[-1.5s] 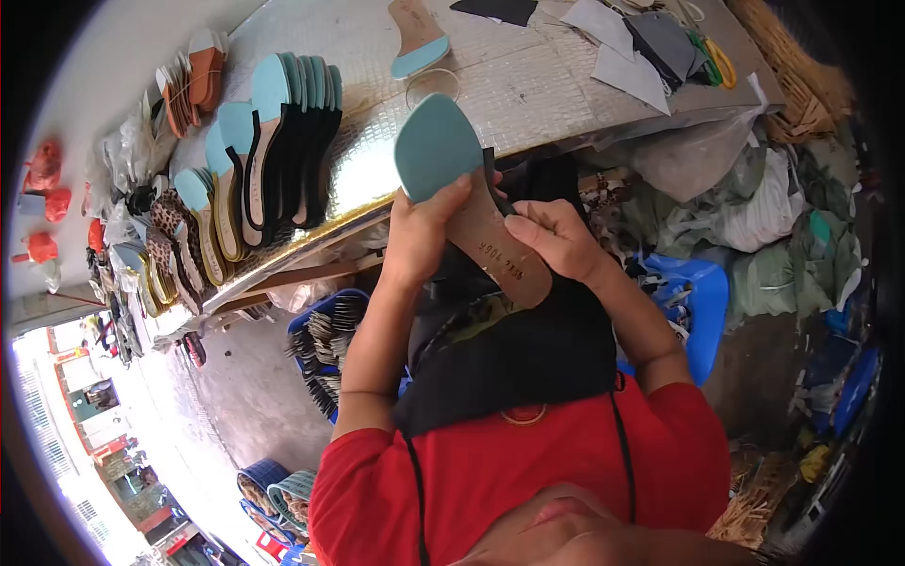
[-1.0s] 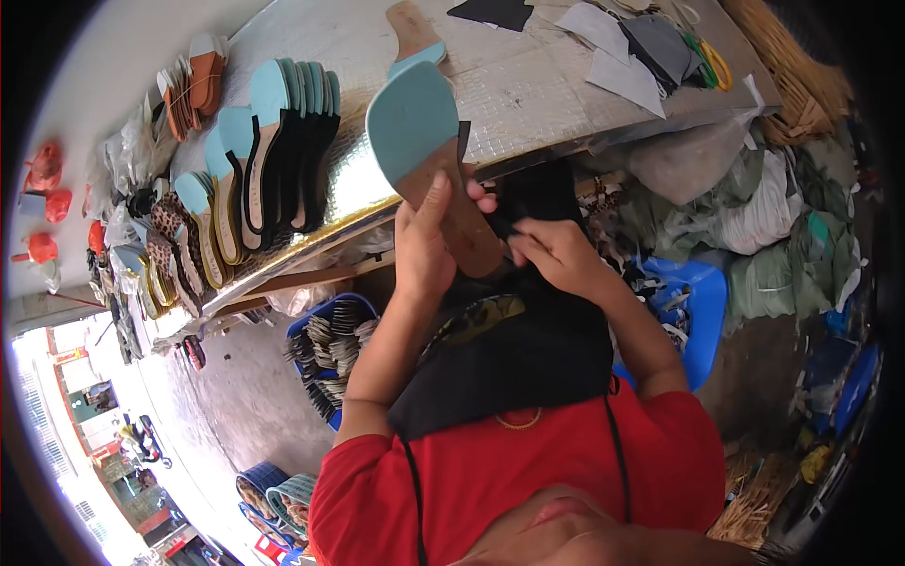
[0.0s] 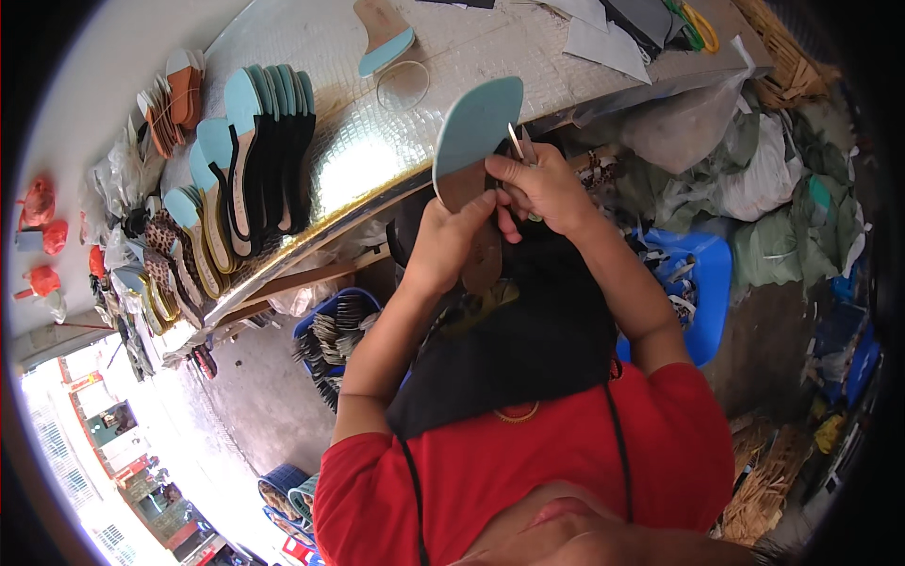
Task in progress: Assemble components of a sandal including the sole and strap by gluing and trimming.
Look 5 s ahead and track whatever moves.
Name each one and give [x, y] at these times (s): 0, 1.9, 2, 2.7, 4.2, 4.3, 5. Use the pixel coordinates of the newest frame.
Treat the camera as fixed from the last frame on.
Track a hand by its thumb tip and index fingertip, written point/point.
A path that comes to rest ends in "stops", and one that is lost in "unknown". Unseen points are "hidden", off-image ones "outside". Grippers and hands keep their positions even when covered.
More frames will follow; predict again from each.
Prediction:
tan insole with light blue toe: [472, 181] [348, 159] [345, 158] [437, 238] [432, 214] [429, 213] [398, 232]
black fabric edging strip: [503, 177] [485, 160] [491, 152] [489, 180] [475, 204] [475, 205] [456, 193]
small thread snips: [519, 149] [500, 175] [519, 160] [506, 204] [506, 213] [515, 210] [490, 223]
left hand: [491, 192]/[508, 202] [353, 138]/[391, 121] [360, 143]/[402, 123] [456, 212]/[457, 203] [405, 140]/[431, 144] [403, 141]/[426, 143] [349, 172]/[388, 185]
right hand: [493, 161]/[491, 176] [473, 193]/[469, 204] [487, 175]/[479, 192] [509, 196]/[503, 172] [480, 220]/[491, 243] [483, 221]/[493, 244] [532, 149]/[515, 151]

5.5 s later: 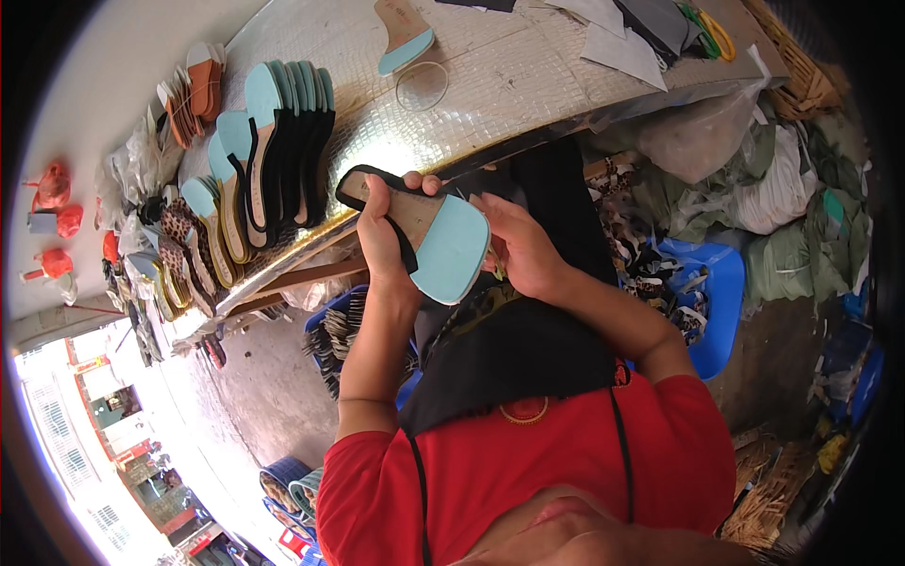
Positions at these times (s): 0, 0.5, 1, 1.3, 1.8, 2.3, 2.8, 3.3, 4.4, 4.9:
tan insole with light blue toe: [419, 229] [419, 233] [417, 232] [401, 228] [440, 224] [479, 244] [482, 250] [475, 188] [221, 177] [244, 142]
small thread snips: [484, 233] [496, 214] [502, 217] [530, 217] [503, 214] [510, 151] [502, 204] [527, 168] [430, 165] [314, 135]
left hand: [368, 173]/[410, 187] [363, 173]/[407, 188] [352, 174]/[419, 199] [348, 183]/[412, 202] [464, 193]/[456, 193] [492, 202]/[470, 146] [445, 161]/[478, 187] [462, 211]/[468, 219] [241, 185]/[211, 196] [267, 155]/[236, 160]
right hand: [479, 195]/[473, 226] [488, 186]/[478, 214] [483, 227]/[473, 215] [504, 218]/[509, 210] [481, 218]/[484, 220] [484, 158]/[485, 175] [494, 222]/[499, 235] [505, 176]/[512, 193] [421, 167]/[398, 157] [331, 124]/[292, 113]

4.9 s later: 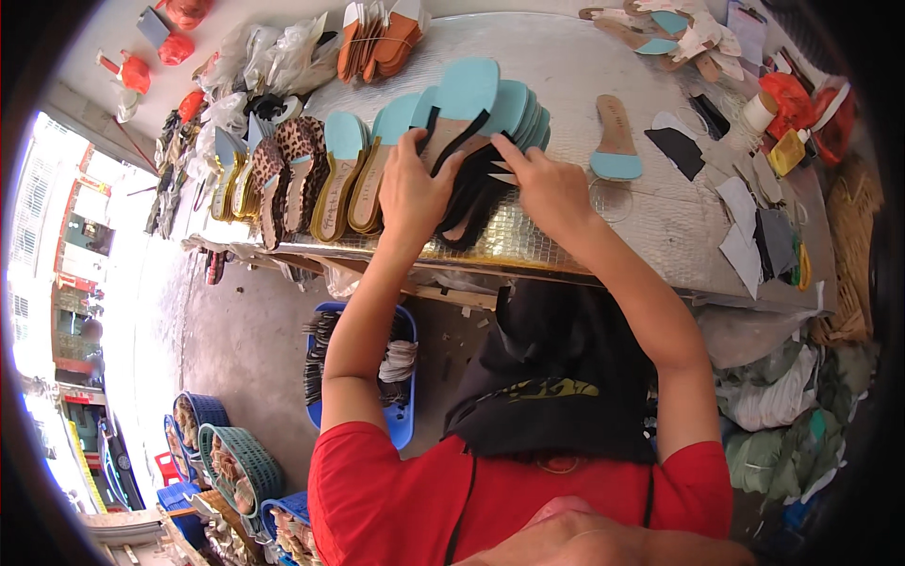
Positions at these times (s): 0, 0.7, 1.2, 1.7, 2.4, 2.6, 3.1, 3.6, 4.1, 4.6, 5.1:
tan insole with light blue toe: [452, 130] [487, 144] [486, 121] [486, 116] [477, 122] stops
tan insole with light blue toe: [614, 139] [614, 139] [614, 139] [614, 139] [614, 139] [614, 139] [614, 139] [614, 139] [614, 139] [603, 146] [667, 150]
black fabric edging strip: hidden hidden [584, 307] [602, 310] [665, 321] [677, 305] [699, 295] [686, 352] [704, 316] [694, 337] [701, 324]
small thread snips: [506, 173] [654, 236] [595, 319] [638, 316] [723, 307] [761, 329] [791, 340] [719, 339] [740, 323] [731, 337] [735, 313]
left hand: [459, 157]/[422, 136] [496, 206]/[469, 147] [493, 179]/[476, 128] [501, 172]/[472, 120] [653, 354]/[658, 338] [601, 314]/[598, 310] [546, 345]/[567, 311] [686, 349]/[691, 334] [663, 332]/[663, 327] [604, 140]/[634, 146] [664, 160]/[665, 144]
right hand: [524, 174]/[502, 140] [646, 232]/[642, 202] [593, 321]/[598, 323] [606, 322]/[613, 320] [696, 311]/[693, 303] [741, 318]/[741, 313] [784, 321]/[780, 320] [699, 363]/[696, 352] [729, 310]/[728, 299] [737, 318]/[731, 313] [724, 290]/[713, 289]

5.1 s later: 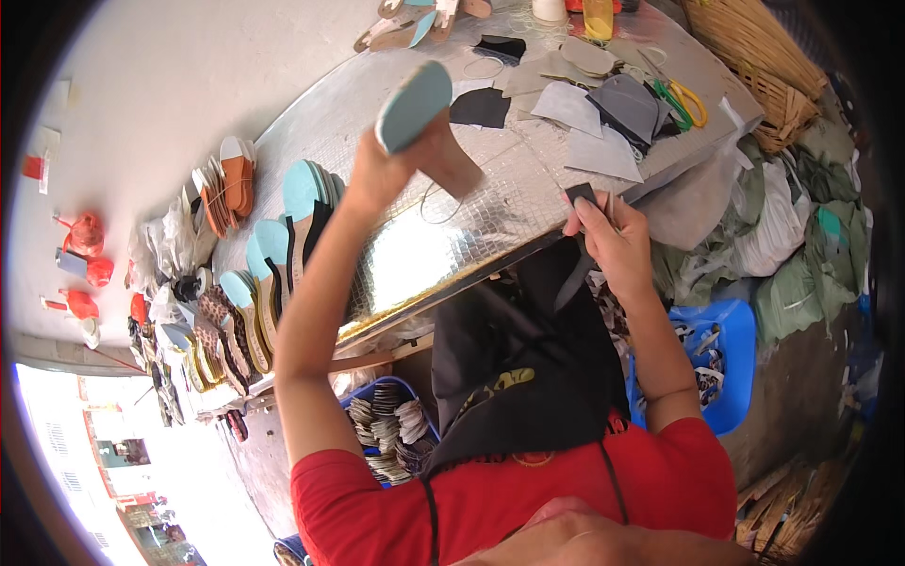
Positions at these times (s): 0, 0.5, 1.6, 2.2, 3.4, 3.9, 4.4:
tan insole with light blue toe: [428, 134] [499, 277] [493, 277] [472, 247] [463, 245] [426, 234] [439, 293]
black fabric edging strip: [578, 255] [528, 249] [518, 259] [522, 284] [508, 304] [481, 325] [523, 316]
small thread snips: [611, 216] [544, 247] hidden hidden [537, 306] [488, 351] hidden
left hand: [431, 146]/[429, 128] [494, 245]/[506, 215] [480, 247]/[501, 236] [479, 252]/[500, 243] [479, 255]/[492, 254] [440, 230]/[452, 232] [481, 301]/[451, 280]
right hand: [580, 205]/[570, 213] [532, 242]/[531, 228] [527, 277]/[534, 291] [531, 294]/[534, 302] [520, 311]/[507, 307] [486, 341]/[485, 327] [528, 272]/[528, 289]

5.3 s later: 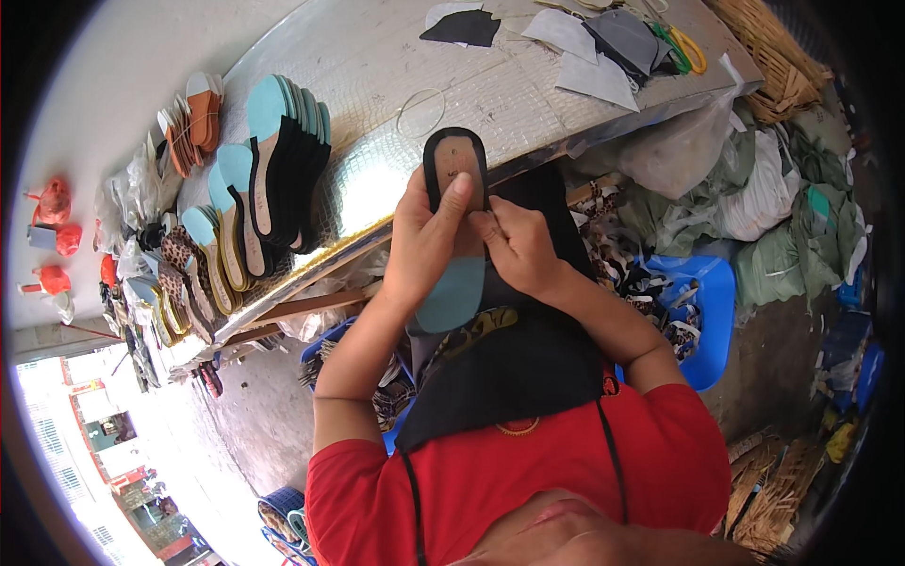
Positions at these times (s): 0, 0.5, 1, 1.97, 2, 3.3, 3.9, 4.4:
tan insole with light blue toe: [455, 233] [440, 229] [437, 227] [394, 232] [395, 230] [425, 236] [477, 265] [477, 273]
black fabric edging strip: [489, 205] [478, 212] [478, 217] [459, 206] [458, 206] hidden hidden hidden
small thread snips: hidden [515, 234] [504, 232] [539, 209] [540, 208] [482, 201] [506, 187] hidden
left hand: [465, 177]/[471, 173] [418, 153]/[455, 166] [409, 151]/[442, 160] [356, 171]/[378, 180] [354, 171]/[376, 178] [405, 187]/[438, 209] [480, 220]/[453, 171] [451, 186]/[481, 199]
right hand: [471, 219]/[482, 211] [492, 231]/[490, 240] [483, 235]/[493, 258] [534, 172]/[521, 172] [535, 179]/[515, 186] [454, 217]/[458, 230] [479, 185]/[478, 199] [483, 223]/[479, 226]

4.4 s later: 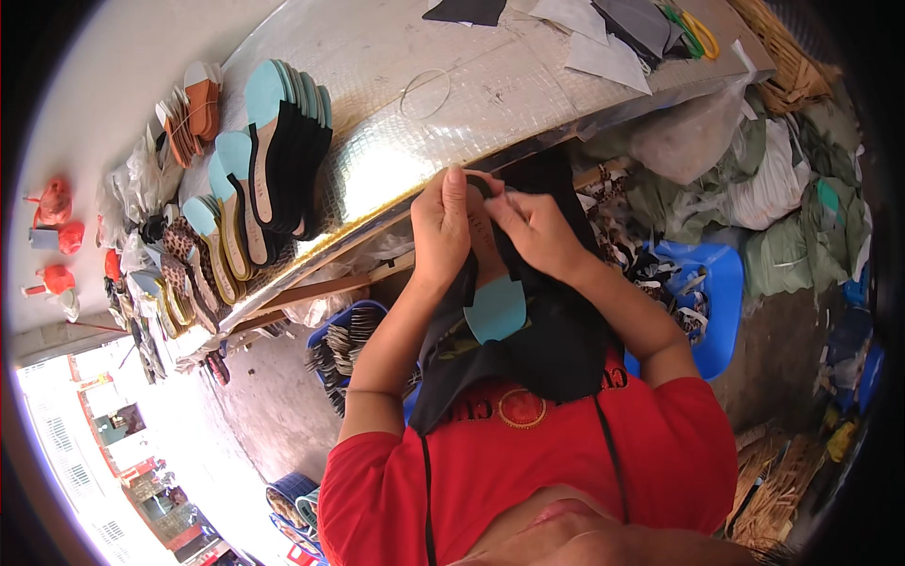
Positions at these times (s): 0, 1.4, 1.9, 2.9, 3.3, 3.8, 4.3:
tan insole with light blue toe: [485, 258] [260, 141] stops
tan insole with light blue toe: hidden hidden hidden outside outside outside [464, 159]
black fabric edging strip: hidden [518, 185] [529, 155] [614, 164] [607, 153] [575, 112] [515, 126]
small thread snips: hidden hidden [563, 142] [665, 147] [655, 147] [624, 93] [531, 146]
left hand: [458, 168]/[490, 182] [374, 169]/[359, 156] [529, 168]/[527, 139] outside outside outside [474, 127]/[489, 108]
right hand: [492, 206]/[487, 209] [536, 181]/[542, 176] [542, 156]/[543, 140] [655, 149]/[641, 147] [643, 149]/[628, 146] [586, 78]/[580, 89] [520, 138]/[526, 140]

